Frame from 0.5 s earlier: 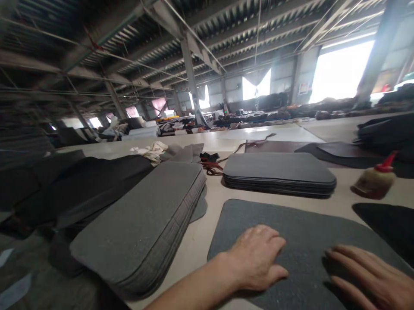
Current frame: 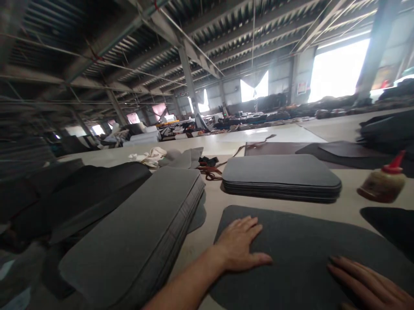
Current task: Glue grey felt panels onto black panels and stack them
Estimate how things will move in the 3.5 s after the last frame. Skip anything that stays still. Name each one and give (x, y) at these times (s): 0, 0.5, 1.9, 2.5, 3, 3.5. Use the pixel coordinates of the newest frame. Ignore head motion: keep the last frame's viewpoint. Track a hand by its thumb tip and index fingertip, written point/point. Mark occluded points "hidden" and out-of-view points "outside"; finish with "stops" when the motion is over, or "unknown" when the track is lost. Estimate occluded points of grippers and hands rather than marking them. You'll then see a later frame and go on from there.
grey felt panel: (301, 263) (301, 263) (301, 263) (301, 263) (282, 142) (271, 157)
black rounded panel: hidden hidden hidden hidden (282, 193) (276, 176)
left hand: (274, 266)/(264, 226) (245, 220)/(236, 204) (252, 272)/(253, 243) unknown

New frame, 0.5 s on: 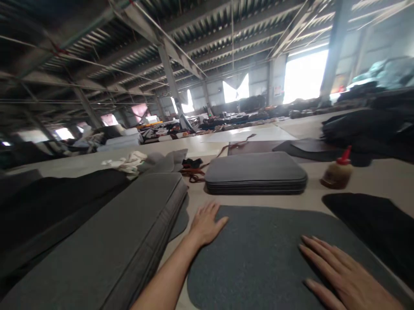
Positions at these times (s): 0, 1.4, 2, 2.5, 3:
grey felt panel: (272, 263) (272, 263) (272, 263) (252, 143) (248, 156)
black rounded panel: hidden hidden hidden (253, 191) (253, 174)
left hand: (226, 219)/(219, 205) (232, 270)/(233, 241) unknown
right hand: (308, 281)/(296, 247) outside/(318, 260) unknown

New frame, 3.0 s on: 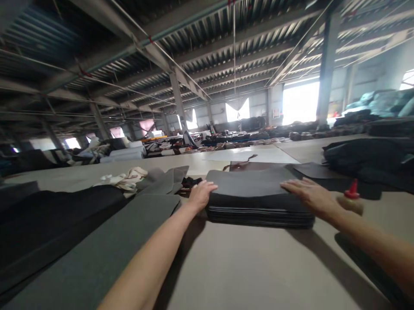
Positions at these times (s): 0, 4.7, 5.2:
grey felt panel: (252, 183) (257, 200) (257, 200)
left hand: (215, 191)/(217, 187) outside/(241, 305) outside/(186, 284)
right hand: (298, 190)/(281, 188) outside outside

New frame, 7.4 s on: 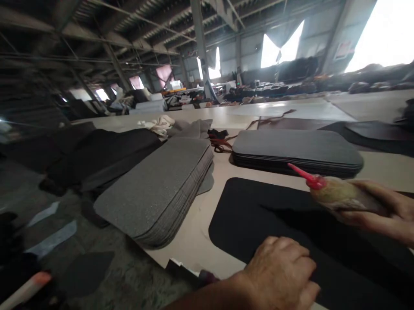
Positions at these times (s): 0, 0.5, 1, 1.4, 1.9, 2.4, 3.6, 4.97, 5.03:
glue bottle with red nozzle: hidden (253, 215) (243, 222) (242, 221) (239, 196) (245, 169) outside hidden hidden
left hand: (324, 291)/(315, 267) (327, 286)/(313, 226) (325, 280)/(311, 230) (326, 283)/(310, 227) (329, 283)/(308, 247) (329, 287)/(310, 249) (291, 256)/(286, 235) (264, 227)/(254, 198) (264, 227)/(253, 198)

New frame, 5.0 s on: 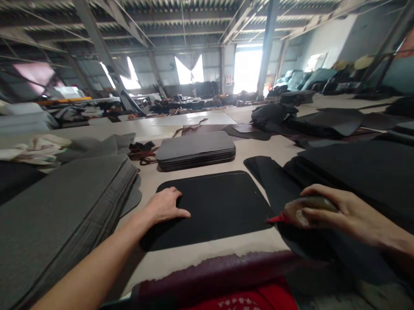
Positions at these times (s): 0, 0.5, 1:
glue bottle with red nozzle: (304, 212) (229, 207) (169, 219)
left hand: (190, 214)/(181, 195) (177, 196)/(181, 191) (179, 198)/(181, 191)
right hand: (302, 210)/(297, 201) (228, 206)/(228, 199) (173, 219)/(169, 211)

